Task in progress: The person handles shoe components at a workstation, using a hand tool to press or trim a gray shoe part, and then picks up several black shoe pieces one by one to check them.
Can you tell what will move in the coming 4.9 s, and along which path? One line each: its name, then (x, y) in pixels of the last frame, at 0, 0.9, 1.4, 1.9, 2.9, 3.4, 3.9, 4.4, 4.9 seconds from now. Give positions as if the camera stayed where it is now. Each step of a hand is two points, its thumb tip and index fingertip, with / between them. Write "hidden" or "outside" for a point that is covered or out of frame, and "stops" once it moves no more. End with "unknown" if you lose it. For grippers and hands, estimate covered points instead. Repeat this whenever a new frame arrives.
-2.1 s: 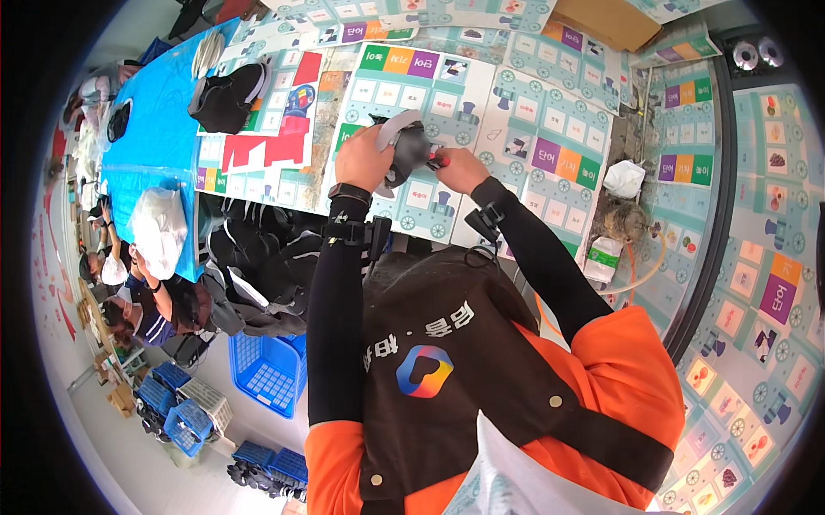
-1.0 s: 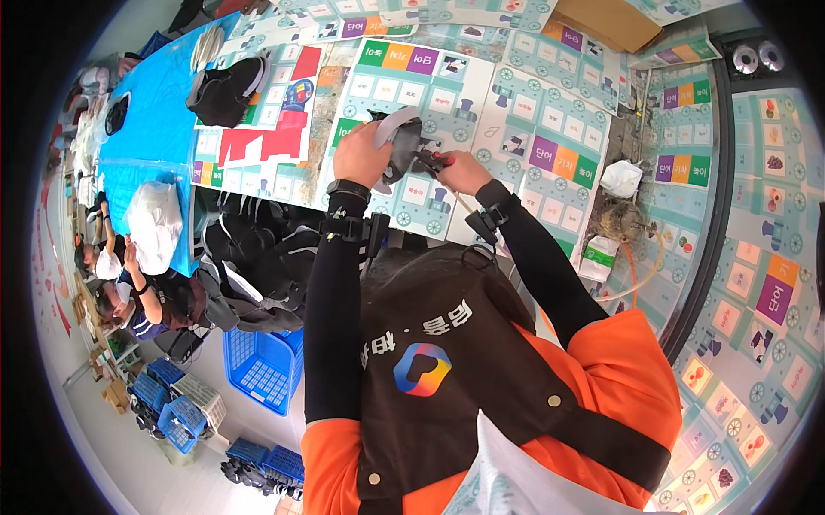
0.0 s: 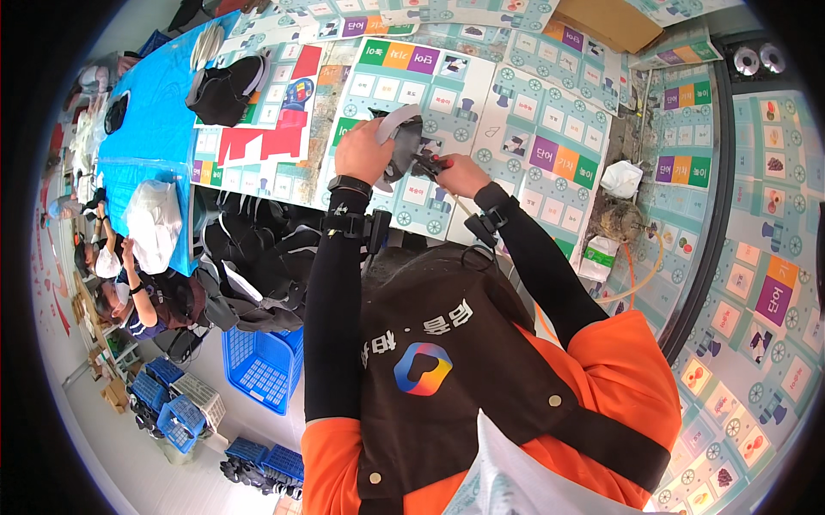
black and red spray gun with hose: (431, 165) (435, 150) (434, 146) (440, 141) (438, 144) (438, 143) (438, 142) (439, 146) (424, 156)
left hand: (388, 142)/(383, 122) (394, 122)/(389, 112) (394, 123)/(388, 113) (394, 123)/(389, 112) (394, 124)/(389, 113) (395, 123)/(389, 113) (394, 123)/(389, 114) (393, 129)/(389, 119) (381, 126)/(376, 117)
right hand: (439, 178)/(439, 174) (444, 159)/(442, 155) (444, 159)/(442, 152) (448, 155)/(446, 148) (446, 158)/(445, 151) (447, 157)/(446, 150) (448, 157)/(446, 149) (451, 158)/(450, 153) (433, 174)/(430, 163)

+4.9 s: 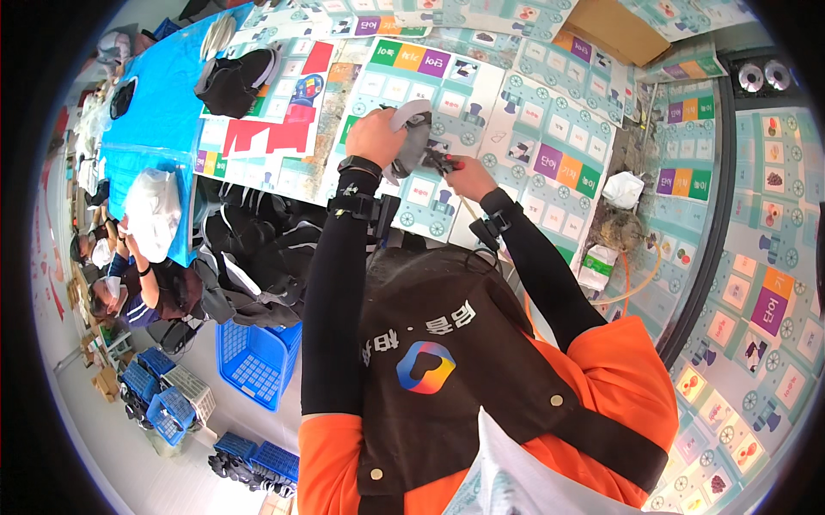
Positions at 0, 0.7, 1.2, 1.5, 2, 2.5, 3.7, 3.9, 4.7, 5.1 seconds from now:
black and gray shoe upper: (410, 138) (166, 132) (121, 133) stops
black and red spray gun with hose: (440, 162) (531, 168) stops
black and gray shoe upper: (239, 77) (239, 77) (239, 77) (239, 77) (244, 77) (253, 106) (410, 183) (429, 200) (426, 201) (422, 206)
left hand: (402, 130)/(397, 120) (188, 178)/(201, 171) (334, 228)/(339, 224) (239, 130)/(224, 124) (229, 92)/(232, 94) (251, 136)/(251, 130) (385, 167)/(369, 141) (411, 204)/(402, 181) (394, 176)/(391, 172) (381, 173)/(389, 178)
right hand: (448, 180)/(445, 170) (536, 167)/(538, 159) (516, 179)/(513, 170) (516, 185)/(513, 176) (560, 254)/(561, 244) (542, 209)/(541, 199) (446, 158)/(441, 130) (451, 171)/(448, 152) (442, 163)/(440, 153) (435, 152)/(436, 158)

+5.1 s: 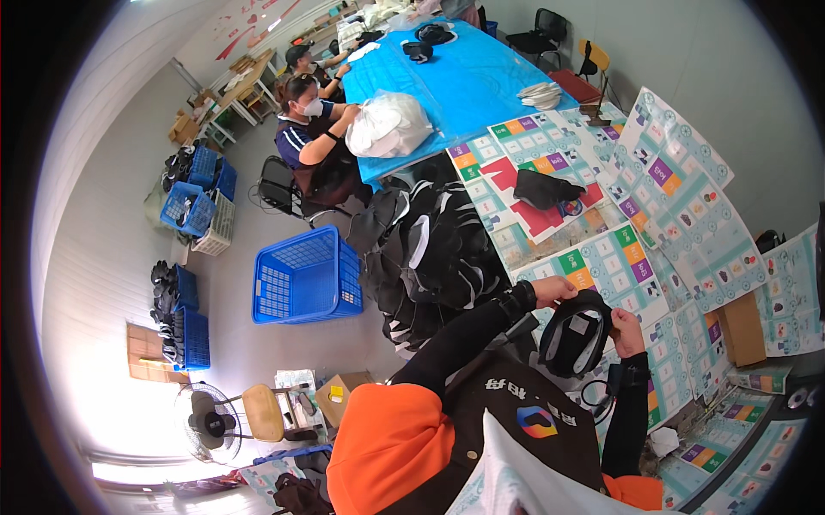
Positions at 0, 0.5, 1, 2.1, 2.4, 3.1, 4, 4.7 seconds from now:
black and gray shoe upper: (575, 335) (570, 323) (595, 322) (614, 319) (596, 312) (607, 296) (588, 271) (626, 308)
left hand: (577, 294)/(576, 301) (590, 273)/(588, 270) (295, 204)/(363, 246) (594, 285)/(597, 283) (585, 283)/(593, 281) (609, 278)/(602, 266) (588, 264)/(580, 262) (620, 295)/(620, 290)
right hand: (612, 312)/(608, 316) (618, 304)/(618, 285) (649, 325)/(653, 319) (616, 329)/(613, 328) (625, 328)/(627, 324) (609, 321)/(609, 316) (681, 291)/(710, 260) (619, 376)/(628, 379)

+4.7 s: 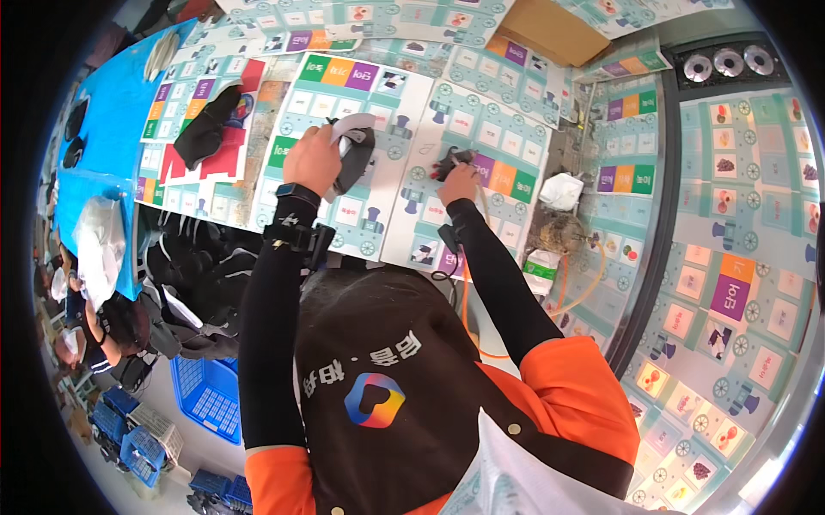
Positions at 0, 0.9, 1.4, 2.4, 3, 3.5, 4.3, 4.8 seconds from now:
black and red spray gun with hose: (450, 165) (390, 176) (381, 173) (383, 175) (403, 170) (423, 171) (444, 178) (459, 182)
black and gray shoe upper: (351, 152) (356, 156) (353, 161) (355, 157) (363, 152) (359, 143) (52, 205) (52, 205)
left hand: (337, 143)/(332, 139) (341, 151)/(337, 141) (331, 163)/(328, 147) (333, 153)/(331, 139) (352, 144)/(345, 134) (335, 163)/(325, 151) unknown
right hand: (448, 183)/(461, 175) (395, 193)/(394, 184) (388, 189)/(386, 181) (394, 189)/(392, 185) (411, 185)/(409, 180) (420, 188)/(419, 162) (434, 175)/(433, 164) (371, 387)/(375, 406)

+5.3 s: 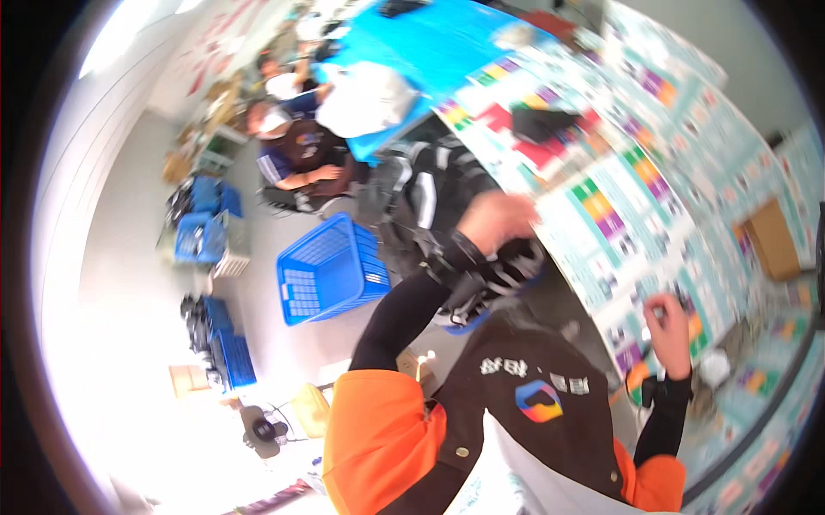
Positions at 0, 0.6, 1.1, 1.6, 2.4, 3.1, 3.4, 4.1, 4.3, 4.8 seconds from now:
black and gray shoe upper: (543, 124) (543, 124) (543, 124) (543, 124) (543, 124) (543, 124) (526, 114) (499, 103) (458, 137) (465, 223)
left hand: (528, 218)/(535, 221) (265, 214)/(294, 208) (369, 277)/(374, 274) (412, 346)/(408, 341) (361, 149)/(364, 147) (275, 182)/(271, 187) (228, 180)/(225, 191) (412, 209)/(395, 204) (430, 138)/(389, 136) (425, 208)/(413, 174)
right hand: (649, 313)/(651, 308) (586, 288)/(585, 285) (544, 251)/(542, 251) (524, 127)/(527, 121) (445, 142)/(448, 140) (435, 167)/(443, 165) (476, 125)/(483, 125) (465, 117)/(472, 111) (430, 158)/(427, 147) (448, 208)/(439, 186)

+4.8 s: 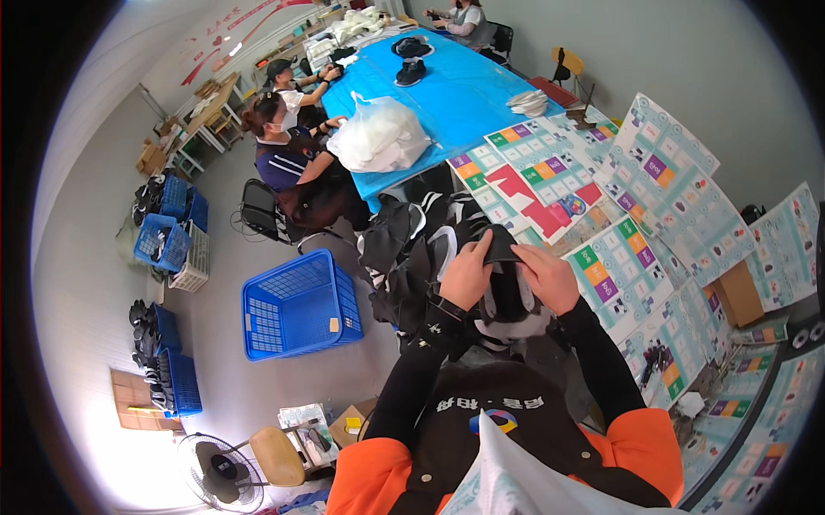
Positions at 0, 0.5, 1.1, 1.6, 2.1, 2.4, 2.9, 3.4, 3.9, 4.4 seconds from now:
black and gray shoe upper: (505, 283) (559, 333) (590, 326) (587, 313) (568, 331) (571, 337) (604, 337) (619, 307) (620, 308) (612, 270)
left hand: (490, 265)/(488, 230) (311, 342)/(320, 362) (598, 316)/(596, 306) (585, 305)/(582, 291) (554, 304)/(550, 302) (560, 311)/(559, 316) (595, 299)/(598, 303) (610, 293)/(604, 275) (612, 280)/(611, 275) (601, 248)/(601, 242)
right hand: (522, 269)/(519, 247) (596, 311)/(596, 298) (623, 308)/(622, 298) (616, 293)/(617, 287) (588, 311)/(590, 305) (593, 312)/(592, 316) (627, 332)/(634, 298) (658, 309)/(657, 306) (661, 296)/(654, 304) (661, 284)/(657, 291)

